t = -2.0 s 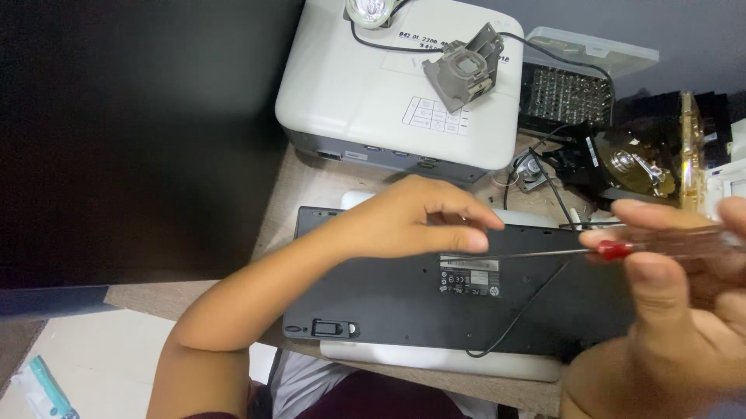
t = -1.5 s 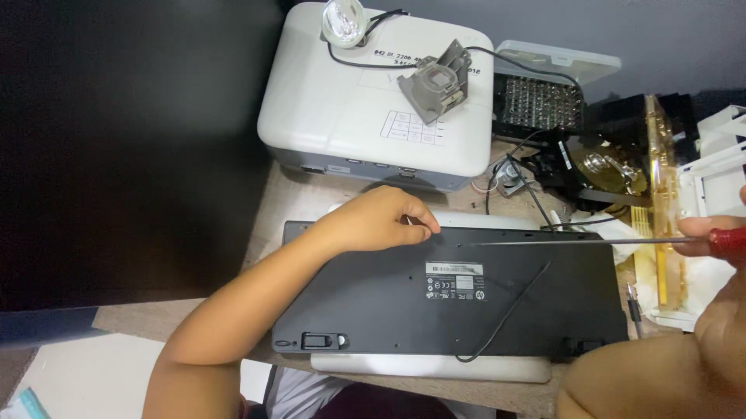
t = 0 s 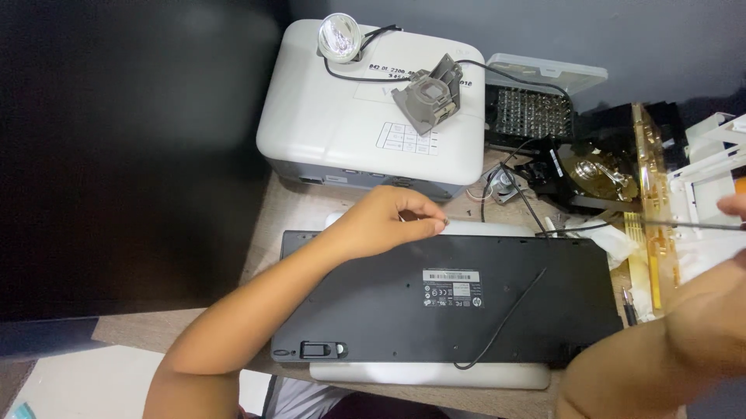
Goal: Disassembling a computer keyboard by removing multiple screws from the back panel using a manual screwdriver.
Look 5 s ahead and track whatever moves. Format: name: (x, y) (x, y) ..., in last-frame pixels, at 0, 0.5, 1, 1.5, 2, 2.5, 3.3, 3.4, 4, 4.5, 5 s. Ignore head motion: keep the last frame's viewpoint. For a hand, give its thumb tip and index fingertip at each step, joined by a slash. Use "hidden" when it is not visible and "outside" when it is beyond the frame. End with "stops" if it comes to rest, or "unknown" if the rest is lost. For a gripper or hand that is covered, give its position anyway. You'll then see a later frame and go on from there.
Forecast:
screwdriver with clear red handle: hidden (542, 229) (556, 214) (542, 210) (550, 215) (554, 218) (556, 221) (556, 221) (559, 222) (556, 222) (552, 208)
small black screw: (446, 221) (451, 210) (457, 207) (463, 197) (453, 207) (456, 205) (456, 207) (457, 207) (453, 211) (453, 220) (461, 217)
left hand: (440, 227)/(444, 226) (443, 214)/(453, 212) (440, 211)/(433, 215) (443, 209)/(456, 191) (446, 207)/(451, 209) (447, 201)/(451, 204) (450, 205)/(454, 204) (451, 205)/(458, 206) (448, 210)/(453, 215) (449, 218)/(453, 220) (430, 181)/(435, 159)

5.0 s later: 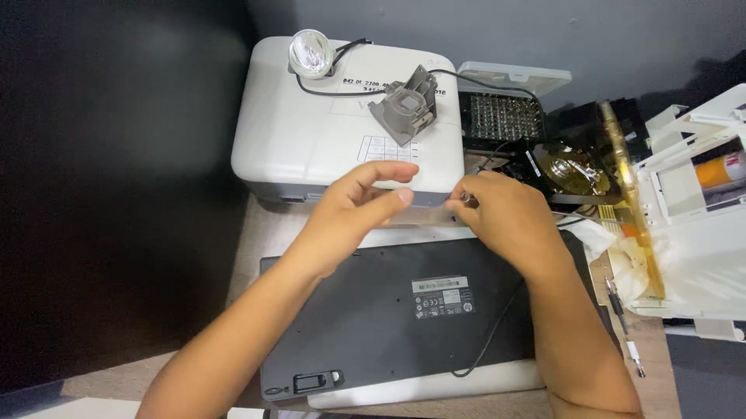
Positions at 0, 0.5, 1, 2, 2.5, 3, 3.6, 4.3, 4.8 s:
screwdriver with clear red handle: (530, 211) (536, 218) (543, 218) (666, 262) (663, 253) stops
left hand: (411, 196)/(414, 172) (408, 202)/(416, 182) (420, 218)/(428, 199) (413, 270)/(427, 243) stops
right hand: (454, 200)/(456, 202) (456, 220)/(459, 219) (474, 220)/(464, 209) outside/(742, 264) outside/(721, 255) outside/(723, 255) outside/(726, 256) outside/(719, 255) outside/(716, 255)

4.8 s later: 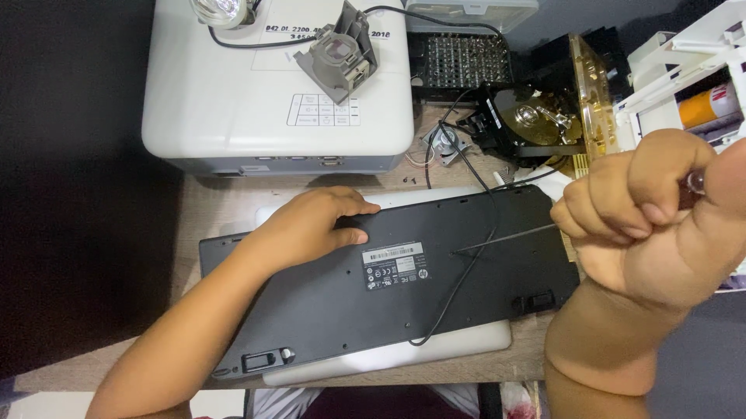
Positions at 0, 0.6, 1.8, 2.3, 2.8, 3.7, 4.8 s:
screwdriver with clear red handle: (589, 215) (596, 215) (582, 223) (557, 283) (586, 231) (566, 242) (562, 232)
black computer keyboard: (388, 280) (388, 280) (387, 281) (385, 281) (381, 294) stops
left hand: (363, 239)/(378, 210) (364, 239)/(378, 210) (364, 240)/(377, 210) (365, 240)/(379, 210) (494, 237)/(527, 211) (538, 265)/(536, 256) (531, 254)/(551, 236)
right hand: (733, 151)/(656, 215) (740, 168)/(650, 188) (688, 197)/(630, 227) (707, 328)/(684, 297) (681, 166)/(684, 165) (590, 234)/(641, 211) (583, 245)/(625, 179)

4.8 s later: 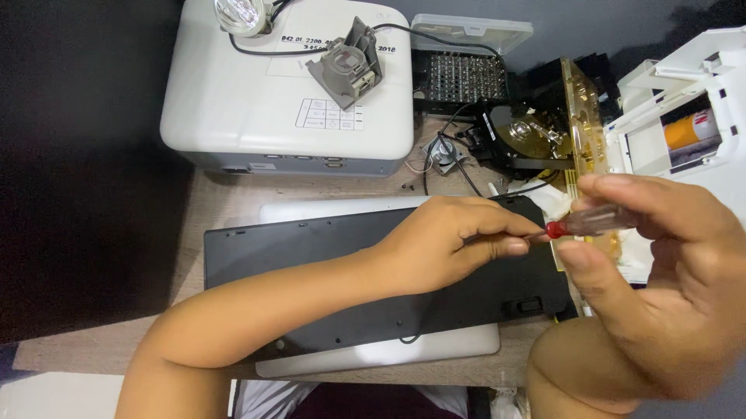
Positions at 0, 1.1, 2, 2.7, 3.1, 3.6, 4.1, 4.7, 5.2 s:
screwdriver with clear red handle: (552, 230) (547, 227) (548, 223) (544, 206) (546, 208) (552, 209) (551, 208) (543, 205) (555, 203)
left hand: (524, 251)/(543, 235) (518, 246)/(523, 235) (520, 247)/(526, 238) (509, 233)/(521, 227) (511, 238)/(510, 233) (508, 220)/(516, 212) (507, 218)/(517, 211) (508, 234)/(512, 226) (508, 234)/(512, 222)
right hand: (571, 242)/(609, 183) (557, 240)/(621, 174) (535, 230)/(607, 173) (561, 206)/(595, 149) (535, 214)/(596, 150) (544, 212)/(603, 147) (543, 205)/(603, 146) (537, 209)/(599, 142) (550, 197)/(605, 156)

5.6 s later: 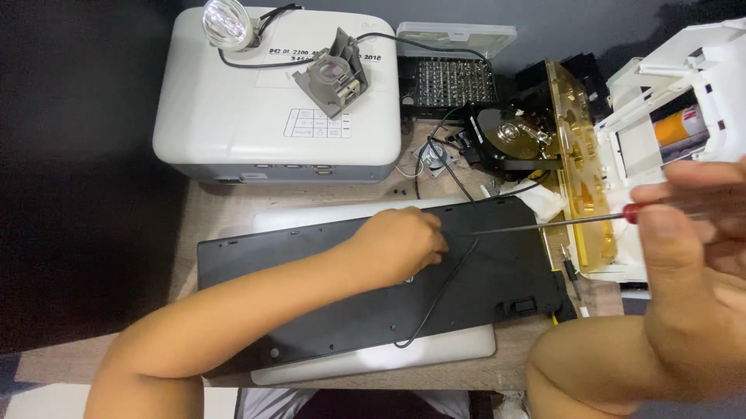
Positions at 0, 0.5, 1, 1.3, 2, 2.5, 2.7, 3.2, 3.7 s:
screwdriver with clear red handle: (624, 214) (635, 217) (635, 214) (668, 220) (457, 211) (462, 192) (475, 201) (496, 186) (492, 183)
small black screw: hidden hidden hidden hidden (370, 196) (380, 178) hidden hidden hidden
left hand: (430, 254)/(432, 256) (440, 253)/(435, 258) (445, 259)/(444, 241) (425, 248)/(423, 242) (363, 193)/(373, 196) (354, 190)/(368, 184) (354, 194)/(368, 194) (359, 201)/(367, 197) (363, 205)/(369, 200)
right hand: (662, 204)/(710, 168) (678, 210)/(695, 176) (677, 207)/outside (728, 214)/(735, 178) (376, 204)/(373, 199) (387, 187)/(384, 179) (397, 190)/(400, 186) (406, 181)/(418, 180) (406, 187)/(423, 180)

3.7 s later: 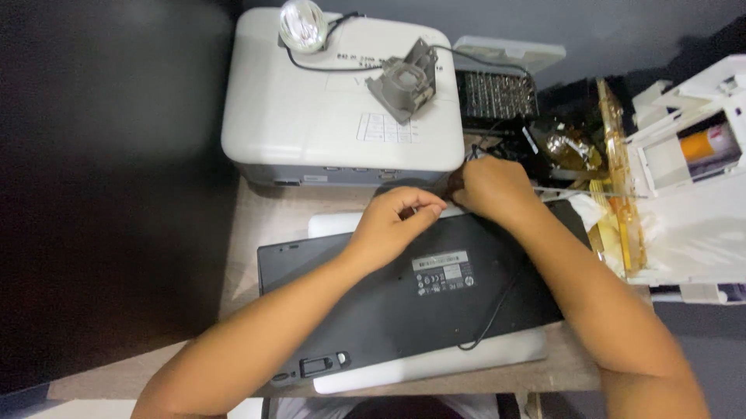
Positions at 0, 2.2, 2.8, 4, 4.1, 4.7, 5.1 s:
screwdriver with clear red handle: (548, 190) (714, 325) (672, 312) (684, 274) (670, 288) (668, 322) (638, 312)
black computer keyboard: (431, 289) (435, 274) (422, 251) (426, 250) (426, 249) (430, 248) (450, 247)
left hand: (438, 209)/(442, 204) (429, 353)/(468, 276) (405, 323)/(445, 256) (406, 320)/(443, 255) (404, 322)/(443, 256) (409, 316)/(447, 254) (573, 316)/(596, 314)
right hand: (460, 193)/(473, 187) outside outside outside/(742, 272) outside/(734, 303) outside/(743, 345) outside/(683, 319)

